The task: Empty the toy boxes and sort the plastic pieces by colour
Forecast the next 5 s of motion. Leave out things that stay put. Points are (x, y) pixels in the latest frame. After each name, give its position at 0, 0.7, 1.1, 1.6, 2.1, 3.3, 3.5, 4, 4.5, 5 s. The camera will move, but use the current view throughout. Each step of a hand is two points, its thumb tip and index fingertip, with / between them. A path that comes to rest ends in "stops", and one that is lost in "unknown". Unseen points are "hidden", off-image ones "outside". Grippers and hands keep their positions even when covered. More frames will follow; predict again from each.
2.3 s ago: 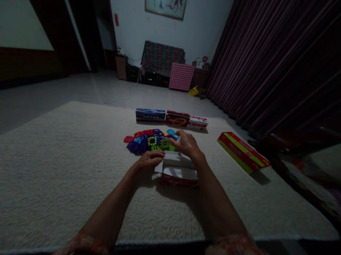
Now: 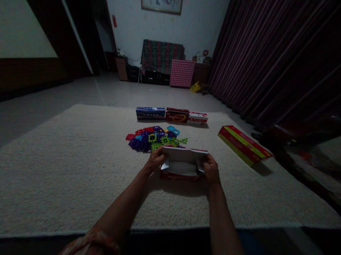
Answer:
left hand: (169, 154)/(171, 146) (167, 159)/(168, 154) (165, 161)/(169, 156) (168, 160)/(169, 155) (169, 161)/(170, 157) (174, 163)/(178, 159) (174, 164)/(178, 160) (172, 161)/(179, 157) (173, 161)/(178, 157) (169, 160)/(176, 158)

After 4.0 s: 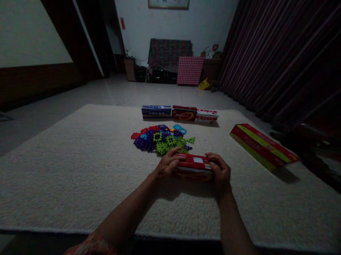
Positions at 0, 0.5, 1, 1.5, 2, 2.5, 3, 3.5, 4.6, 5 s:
dark red cardboard box: (193, 167) (193, 167) (191, 168) (192, 166) (194, 167) (205, 162) (222, 141) (221, 142) (250, 123) (239, 108)
left hand: (178, 162)/(185, 158) (178, 162)/(184, 158) (175, 161)/(182, 159) (178, 161)/(186, 159) (183, 174)/(187, 160) (193, 166)/(197, 153) (188, 145)/(193, 141) (184, 145)/(188, 143) (178, 130)/(180, 129) (179, 132)/(181, 132)
right hand: (210, 162)/(208, 160) (209, 162)/(207, 159) (208, 163)/(205, 162) (200, 168)/(198, 162) (205, 180)/(194, 158) (214, 172)/(204, 154) (231, 153)/(231, 138) (224, 153)/(227, 140) (256, 133)/(266, 126) (242, 117)/(252, 111)

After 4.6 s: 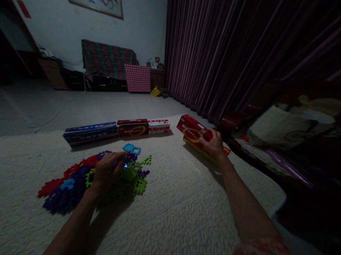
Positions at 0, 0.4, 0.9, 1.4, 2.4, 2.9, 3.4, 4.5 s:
dark red cardboard box: (194, 130) (183, 117) (178, 118) (174, 124) stops
pile of colourful plastic pieces: (96, 180) (96, 180) (96, 180) (96, 180) (96, 180) (96, 180) (103, 178) (88, 195)
left hand: (123, 158)/(127, 155) (126, 159)/(130, 157) (123, 159)/(128, 156) (124, 159)/(129, 157) (121, 159)/(127, 157) (85, 152)/(90, 149) (68, 172)/(74, 169) (79, 165)/(85, 159)
right hand: (200, 138)/(205, 130) (188, 123)/(193, 117) (177, 120)/(184, 116) (172, 129)/(178, 122) (158, 136)/(158, 136) (152, 147)/(150, 146) (137, 156)/(136, 152) (108, 155)/(106, 151)

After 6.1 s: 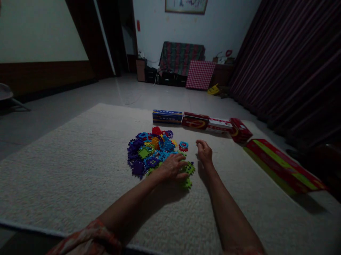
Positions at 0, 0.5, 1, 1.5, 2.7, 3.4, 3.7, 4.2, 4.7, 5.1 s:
pile of colourful plastic pieces: (156, 153) (156, 156) (151, 150) (149, 150) (131, 151) (122, 148) (124, 148) (125, 153) (123, 152) (119, 149)
purple triangular plastic piece: hidden hidden (180, 157) (180, 157) (180, 157) (180, 157) (180, 157) (180, 157) (182, 156) (156, 161)
left hand: (187, 175)/(188, 165) (190, 179)/(193, 176) (169, 163)/(169, 162) (190, 154)/(190, 148) (147, 142)/(146, 142) (173, 137)/(173, 133) (157, 135)/(157, 133) (137, 133)/(135, 132) (180, 157)/(180, 155) (158, 160)/(157, 157)
right hand: (199, 144)/(196, 141) (206, 157)/(202, 154) (204, 155)/(200, 153) (203, 150)/(200, 147) (201, 150)/(199, 147) (201, 150)/(199, 147) (201, 150)/(198, 148) (201, 150)/(198, 147) (200, 152)/(197, 148) (183, 159)/(181, 155)

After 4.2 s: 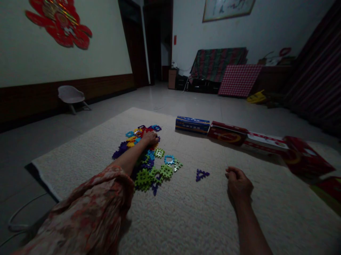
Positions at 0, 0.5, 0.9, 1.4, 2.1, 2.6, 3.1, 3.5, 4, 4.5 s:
pile of colourful plastic pieces: (144, 156) (142, 155) (139, 151) (135, 149) (133, 147) (125, 150) (131, 142) (126, 144) (126, 143) (124, 142)
purple triangular plastic piece: (201, 175) (204, 175) (170, 174) (126, 176) (126, 176) (126, 176) (126, 176) (125, 167) hidden hidden
left hand: (158, 138)/(156, 137) (201, 175)/(202, 172) (175, 172)/(174, 168) (154, 158)/(156, 155) (142, 143)/(144, 140) (137, 195)/(141, 188) (128, 164)/(129, 165) (139, 160)/(142, 158) (156, 147)/(160, 143) (158, 146)/(158, 142)
right hand: (231, 173)/(228, 168) (229, 176)/(226, 169) (205, 178)/(203, 172) (203, 178)/(201, 174) (203, 178)/(202, 174) (202, 177)/(202, 173) (178, 169)/(177, 166) (178, 170)/(177, 167) (179, 170)/(177, 167) (195, 164)/(194, 163)

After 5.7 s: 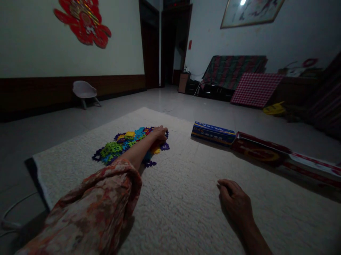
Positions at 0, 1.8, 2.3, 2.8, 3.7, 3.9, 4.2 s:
pile of colourful plastic pieces: (132, 145) (133, 148) (133, 149) (134, 153) (158, 165) (163, 167) (173, 171)
left hand: (164, 139)/(166, 132) (107, 137)/(112, 137) (113, 129)/(115, 131) (133, 131)/(134, 134) unknown
right hand: (222, 185)/(218, 183) (246, 217)/(242, 207) unknown

